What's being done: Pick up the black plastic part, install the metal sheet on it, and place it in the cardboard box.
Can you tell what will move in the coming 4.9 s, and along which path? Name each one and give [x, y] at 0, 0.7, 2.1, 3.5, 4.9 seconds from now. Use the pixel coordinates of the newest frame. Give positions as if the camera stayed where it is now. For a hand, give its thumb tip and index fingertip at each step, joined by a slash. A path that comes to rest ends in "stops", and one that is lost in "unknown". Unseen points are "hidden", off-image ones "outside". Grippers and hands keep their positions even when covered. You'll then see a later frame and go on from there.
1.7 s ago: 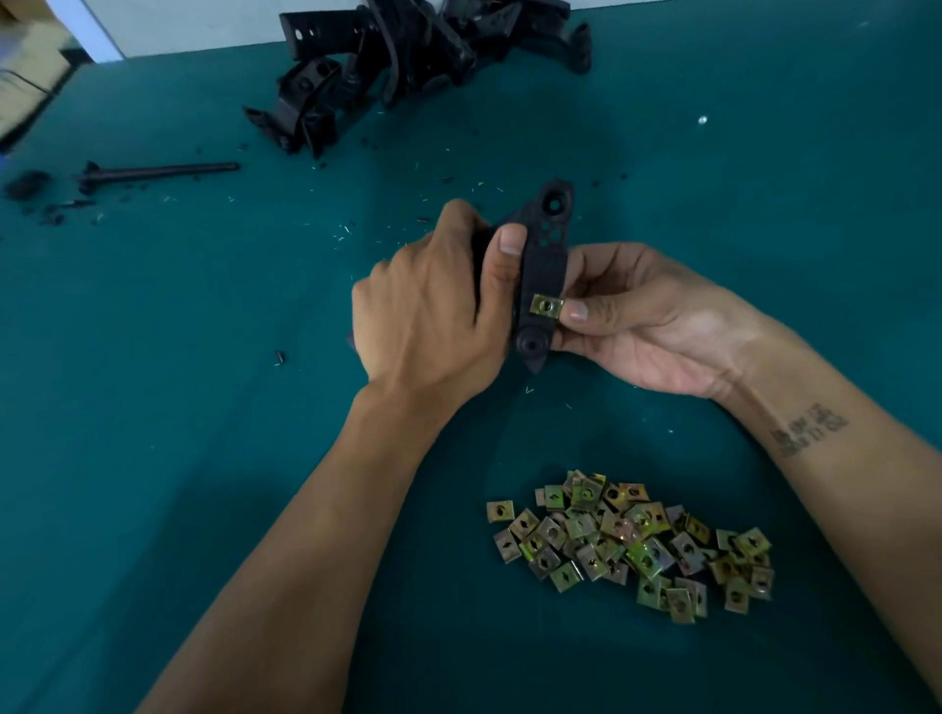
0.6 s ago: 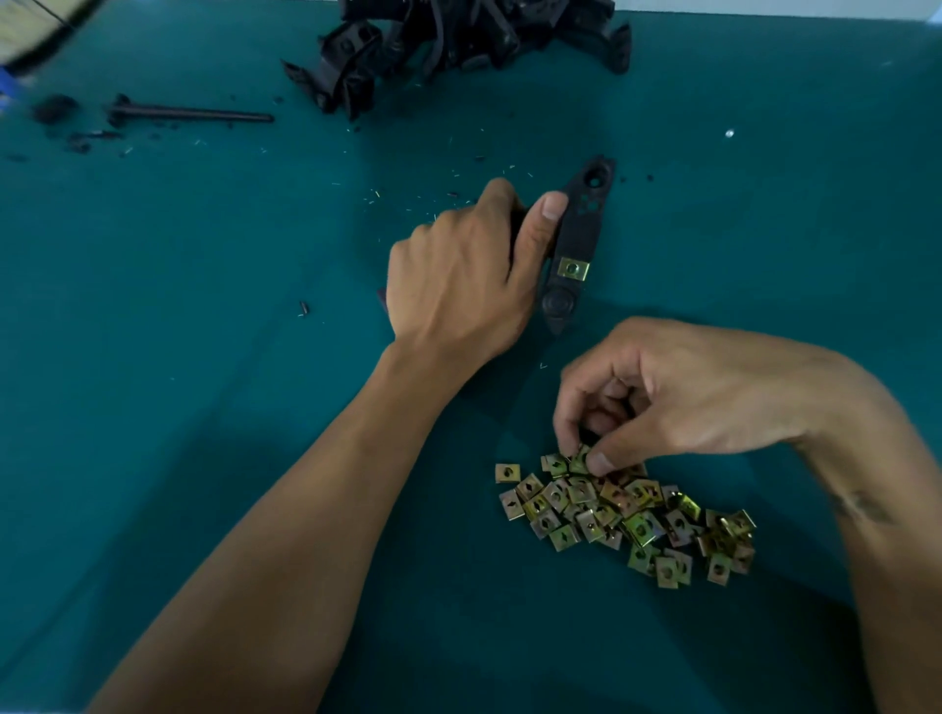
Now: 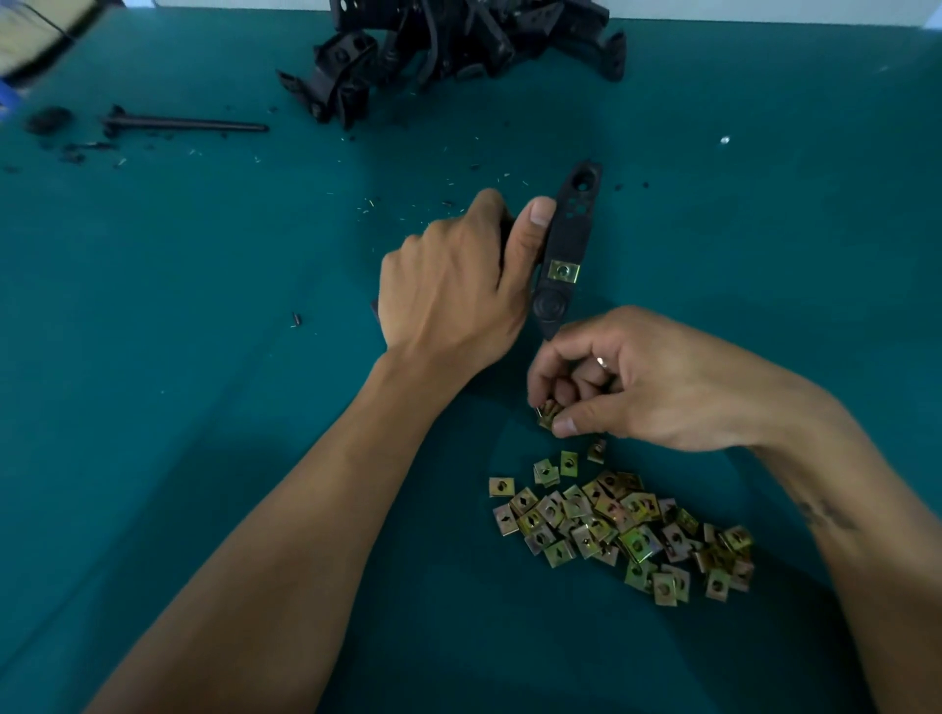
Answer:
black plastic bracket: [559, 241] [559, 241] [568, 260] [567, 257] [561, 250]
small brass metal clip: [564, 271] [564, 270] [573, 300] stops
small brass metal clip: hidden hidden [627, 235] [612, 238] [607, 230]
small brass metal clip: [548, 415] [523, 396] stops
left hand: [535, 193]/[484, 248] [539, 195]/[487, 249] [555, 209]/[491, 253] [554, 208]/[487, 248] [542, 201]/[486, 235]
right hand: [550, 431]/[543, 412] [557, 411]/[546, 388] [639, 229]/[637, 210] [619, 227]/[648, 223] [611, 217]/[678, 264]

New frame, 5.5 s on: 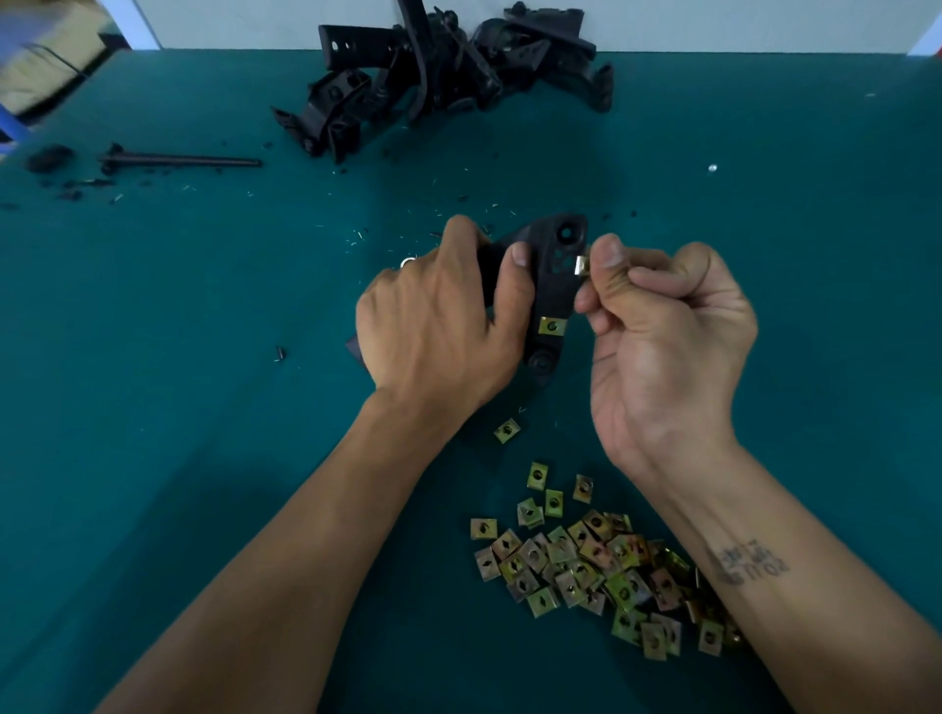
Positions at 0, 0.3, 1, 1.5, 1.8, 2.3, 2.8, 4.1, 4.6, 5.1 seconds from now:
black plastic bracket: [542, 283] [542, 286] [545, 287] [548, 302] [547, 302] [546, 322] [542, 314] outside hidden hidden
small brass metal clip: [552, 325] [551, 329] [551, 331] [552, 347] [552, 347] [551, 363] [553, 356] hidden hidden hidden
small brass metal clip: [581, 265] [579, 267] [580, 268] [585, 285] [583, 285] [569, 300] [566, 296] hidden hidden hidden
left hand: [514, 236]/[470, 269] [515, 238]/[474, 270] [515, 237]/[469, 275] [516, 253]/[478, 280] [512, 253]/[476, 285] [515, 268]/[487, 291] [515, 260]/[481, 281] unknown
right hand: [581, 256]/[657, 304] [580, 255]/[649, 307] [598, 269]/[611, 258] [578, 275]/[525, 273] [594, 282]/[527, 285] [588, 284]/[520, 295] [591, 282]/[520, 311] outside unknown

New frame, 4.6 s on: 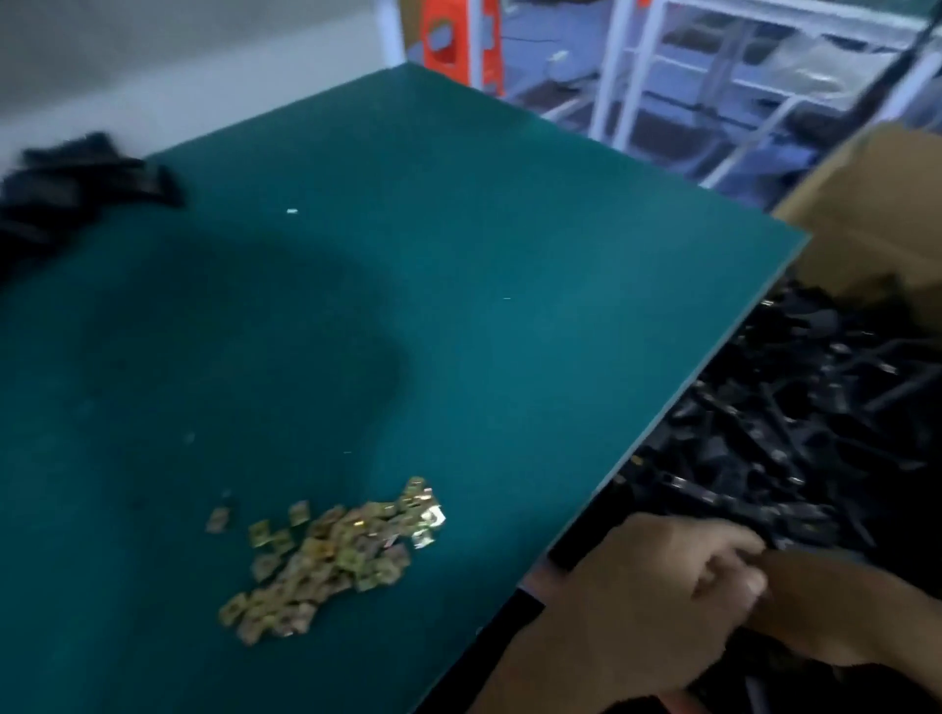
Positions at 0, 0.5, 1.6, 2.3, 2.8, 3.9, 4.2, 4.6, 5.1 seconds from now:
black plastic bracket: [135, 183] [135, 183] [141, 201] [65, 486] [61, 487] [77, 442] [76, 442] [85, 445] [120, 452]
small brass metal clip: [218, 520] [218, 520] [218, 520] [218, 520] [217, 520] [138, 431] [137, 439] [140, 453] [161, 479]
left hand: [758, 553]/[768, 532] [77, 372]/[153, 395] [131, 370]/[139, 388] [98, 380]/[95, 389] [68, 411]/[77, 432] [1, 446]/[12, 401] outside/[5, 405] outside/[17, 405] [51, 449]/[73, 394]

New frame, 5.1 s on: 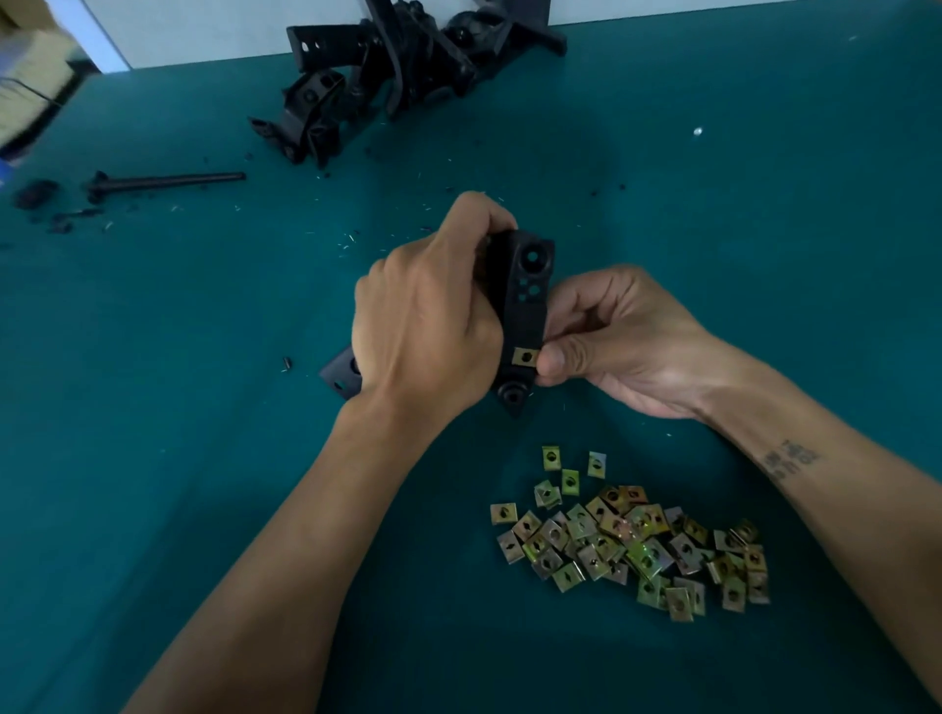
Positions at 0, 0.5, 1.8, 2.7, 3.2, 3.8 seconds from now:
black plastic bracket: [508, 309] [518, 305] [521, 307] [516, 299] [522, 312] [530, 335]
small brass metal clip: [525, 356] [535, 343] [533, 347] [529, 337] [533, 353] [534, 379]
small brass metal clip: [552, 458] [552, 458] [566, 291] [559, 275] [564, 293] [563, 322]
left hand: [470, 273]/[494, 229] [470, 275]/[493, 237] [477, 270]/[497, 244] [463, 266]/[483, 233] [478, 277]/[502, 239] [493, 293]/[526, 265]
right hand: [547, 366]/[534, 351] [578, 424]/[580, 405] [575, 279]/[578, 269] [556, 276]/[587, 266] [554, 296]/[589, 274] [568, 319]/[591, 297]

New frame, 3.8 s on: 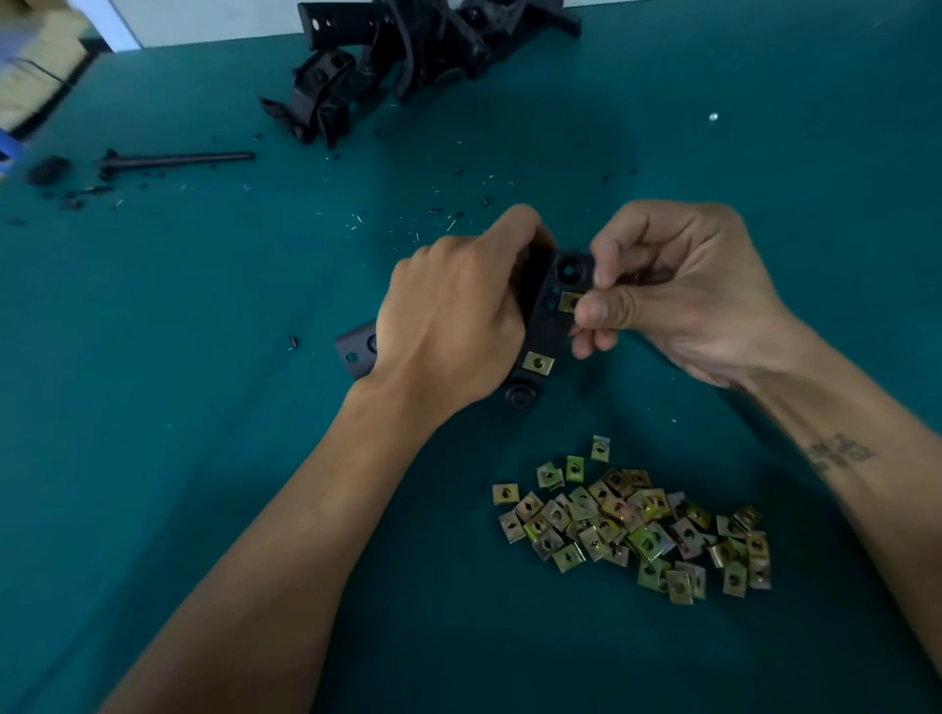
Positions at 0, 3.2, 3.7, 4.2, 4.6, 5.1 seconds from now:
black plastic bracket: [536, 317] outside hidden hidden hidden hidden
black plastic bracket: [542, 12] [542, 12] [542, 12] [542, 12] [542, 12] outside
right hand: [575, 297]/[599, 276] outside outside outside [595, 92]/[584, 87] [550, 38]/[556, 52]

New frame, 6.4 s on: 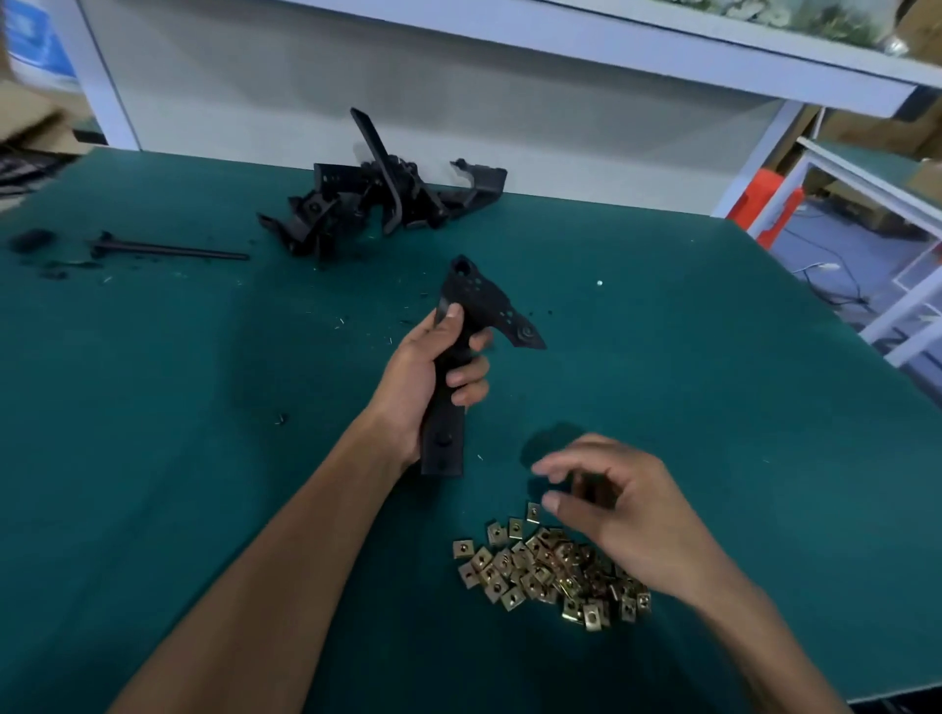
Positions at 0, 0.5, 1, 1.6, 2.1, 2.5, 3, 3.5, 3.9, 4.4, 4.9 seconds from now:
black plastic bracket: [458, 353] [463, 367] [458, 360] [466, 361] [464, 364] [458, 362] [450, 364] [436, 358] stops
small brass metal clip: [533, 512] [531, 465] [530, 407] [528, 343] [528, 346] [522, 347] [505, 346] [486, 322] [502, 331] [487, 317] [489, 324]
small brass metal clip: [515, 529] [515, 529] [515, 529] [515, 529] [515, 529] [515, 529] [515, 529] [515, 529] [515, 529] [489, 453] [490, 458]
left hand: [467, 312]/[458, 333] [485, 326]/[468, 350] [488, 333]/[471, 352] [500, 346]/[477, 358] [499, 347]/[483, 360] [496, 349]/[485, 362] [484, 346]/[483, 359] [457, 328]/[464, 342] [466, 333]/[476, 350] [454, 322]/[465, 340] [460, 322]/[459, 343]
right hand: [539, 498]/[531, 477] [535, 461]/[530, 447] [542, 329]/[545, 326] [529, 342]/[539, 344] [557, 334]/[537, 347] [532, 347]/[544, 362] [520, 380]/[520, 353] [509, 497]/[490, 480] [513, 530]/[496, 520] [495, 461]/[501, 457] [486, 456]/[500, 452]

